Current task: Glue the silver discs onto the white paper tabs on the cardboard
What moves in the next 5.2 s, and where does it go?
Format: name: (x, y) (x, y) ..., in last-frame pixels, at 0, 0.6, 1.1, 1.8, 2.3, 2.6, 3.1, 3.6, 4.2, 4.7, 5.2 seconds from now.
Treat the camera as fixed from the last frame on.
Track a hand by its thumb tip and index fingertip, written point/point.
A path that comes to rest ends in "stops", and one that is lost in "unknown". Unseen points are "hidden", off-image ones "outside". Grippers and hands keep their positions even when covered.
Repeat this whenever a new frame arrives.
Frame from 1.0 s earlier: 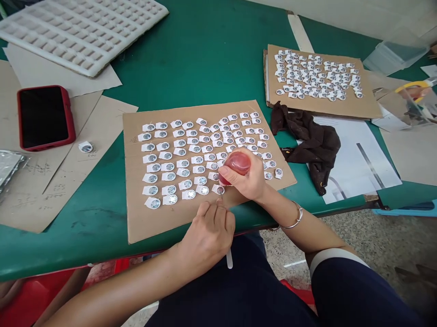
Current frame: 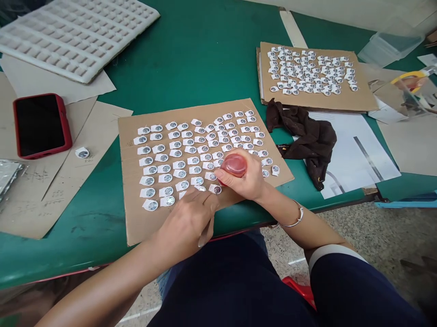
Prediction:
red glue squeeze bottle: (233, 167) (233, 175) (249, 192) (249, 189) (249, 191) (249, 191) (247, 191) (248, 190) (244, 191) (283, 159) (233, 161)
metal tweezers: (204, 233) (198, 184) (192, 181) (191, 182) (191, 181) (191, 181) (191, 181) (191, 180) (191, 181) (158, 183) (169, 224)
left hand: (208, 211)/(215, 217) (211, 187)/(209, 197) (209, 186)/(208, 192) (209, 187)/(209, 193) (210, 188)/(210, 192) (209, 187)/(209, 192) (208, 188)/(207, 192) (208, 188)/(207, 192) (209, 189)/(207, 193) (194, 186)/(192, 184) (187, 211)/(191, 208)
right hand: (215, 174)/(225, 164) (215, 188)/(225, 173) (234, 192)/(244, 181) (234, 190)/(244, 179) (234, 191)/(243, 182) (235, 192)/(243, 182) (234, 192)/(242, 181) (235, 191)/(241, 181) (231, 192)/(238, 182) (300, 149)/(279, 147) (236, 149)/(231, 145)

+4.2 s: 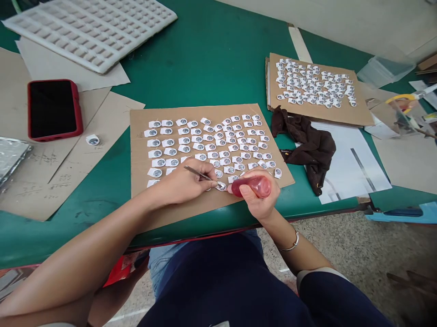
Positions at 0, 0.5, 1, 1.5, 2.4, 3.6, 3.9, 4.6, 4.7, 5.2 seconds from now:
red glue squeeze bottle: (252, 186) (290, 159) (247, 156) (243, 155) (224, 161) (215, 170) (215, 170) stops
metal tweezers: (201, 174) (173, 172) (178, 213) (181, 216) (208, 237) (218, 246) stops
left hand: (217, 183)/(215, 187) (206, 178)/(204, 176) (195, 202)/(199, 200) (196, 201)/(203, 199) (203, 211)/(209, 214) (209, 210)/(211, 213) stops
right hand: (239, 187)/(247, 178) (307, 151)/(287, 149) (253, 144)/(245, 142) (243, 148)/(240, 144) (210, 165)/(220, 153) (197, 178)/(209, 165) (198, 177)/(209, 165) (198, 174)/(210, 164) (198, 174)/(210, 163) (202, 171)/(211, 161)

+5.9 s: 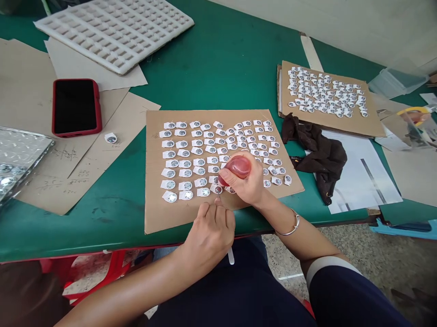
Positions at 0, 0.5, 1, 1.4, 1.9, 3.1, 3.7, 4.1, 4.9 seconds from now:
red glue squeeze bottle: (236, 169) (239, 170) (241, 170) (241, 175) (258, 192) (254, 195) (253, 188) stops
metal tweezers: (230, 249) (218, 244) (204, 218) (207, 187) (197, 177) stops
left hand: (222, 213)/(223, 215) (213, 216)/(220, 219) (213, 203)/(218, 208) (215, 189)/(210, 199) (214, 187)/(210, 190) (212, 188)/(211, 189) stops
right hand: (219, 172)/(230, 162) (221, 174)/(233, 164) (222, 177)/(234, 166) (222, 185)/(233, 171) (246, 194)/(254, 183) (241, 195)/(250, 185) (244, 187)/(250, 179) (246, 183)/(250, 178) (243, 186)/(249, 177)

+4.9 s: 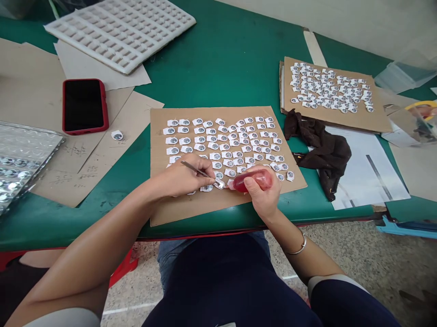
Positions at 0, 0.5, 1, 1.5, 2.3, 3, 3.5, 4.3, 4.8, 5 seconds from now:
red glue squeeze bottle: (252, 181) (251, 180) (288, 124) (260, 131) (243, 140) (229, 150) (228, 151) (229, 150) stops
metal tweezers: (199, 171) (198, 171) (193, 178) (195, 181) (202, 192) (215, 226) stops
left hand: (212, 182)/(212, 183) (214, 182)/(212, 184) (209, 177)/(212, 179) (211, 176)/(212, 180) (211, 182)/(214, 188) (217, 193)/(218, 200) stops
right hand: (244, 180)/(250, 172) (245, 178)/(251, 172) (295, 108)/(284, 115) (260, 120)/(260, 118) (234, 134)/(238, 134) (213, 154)/(223, 148) (212, 155)/(222, 148) (215, 152)/(224, 145) stops

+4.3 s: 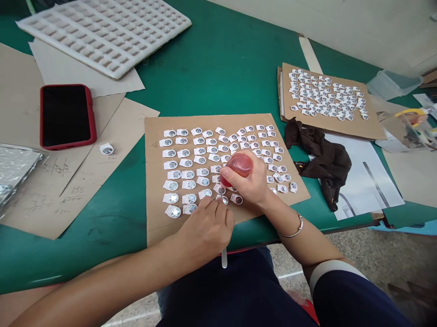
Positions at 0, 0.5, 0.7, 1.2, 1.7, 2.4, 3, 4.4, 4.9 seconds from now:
red glue squeeze bottle: (236, 168) (236, 167) (237, 166) (239, 165) (240, 165) (242, 165) (242, 166) (275, 191) (260, 193)
metal tweezers: (224, 253) (224, 252) (224, 253) (224, 251) (224, 250) (222, 250) (222, 250) (198, 179) (199, 182)
left hand: (222, 214)/(224, 222) (222, 214)/(225, 220) (222, 215)/(224, 221) (223, 214)/(226, 219) (222, 213)/(225, 219) (222, 213)/(225, 218) (223, 213)/(225, 218) (218, 190)/(214, 192) (216, 190)/(215, 194)
right hand: (221, 171)/(230, 163) (220, 170)/(230, 163) (221, 169)/(231, 162) (223, 167)/(234, 161) (223, 167)/(234, 162) (225, 167)/(236, 160) (224, 171)/(236, 165) (265, 188)/(273, 171) (249, 191)/(258, 183)

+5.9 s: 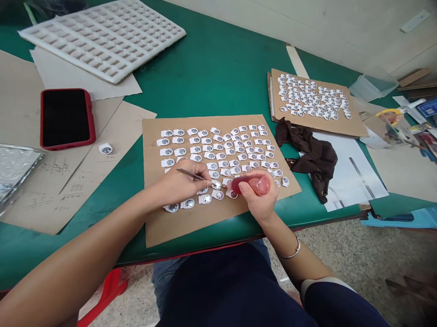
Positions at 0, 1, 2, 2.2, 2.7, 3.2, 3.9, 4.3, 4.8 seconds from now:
red glue squeeze bottle: (251, 184) (252, 183) (251, 183) (250, 183) (248, 184) (247, 184) (285, 120) (257, 131) (237, 145)
metal tweezers: (195, 175) (194, 176) (195, 175) (195, 175) (195, 175) (195, 175) (190, 177) (196, 180) (210, 208)
left hand: (212, 183)/(210, 187) (211, 184)/(209, 188) (212, 183)/(210, 187) (212, 183)/(210, 187) (212, 183)/(210, 186) (212, 183)/(210, 186) (209, 176)/(209, 177) (209, 178)/(210, 180) (209, 192)/(213, 196)
right hand: (240, 184)/(248, 176) (244, 181)/(250, 175) (241, 180)/(247, 175) (241, 181)/(247, 175) (240, 182)/(246, 175) (238, 183)/(245, 175) (288, 109)/(274, 116) (258, 118)/(249, 127) (224, 143)/(227, 144)

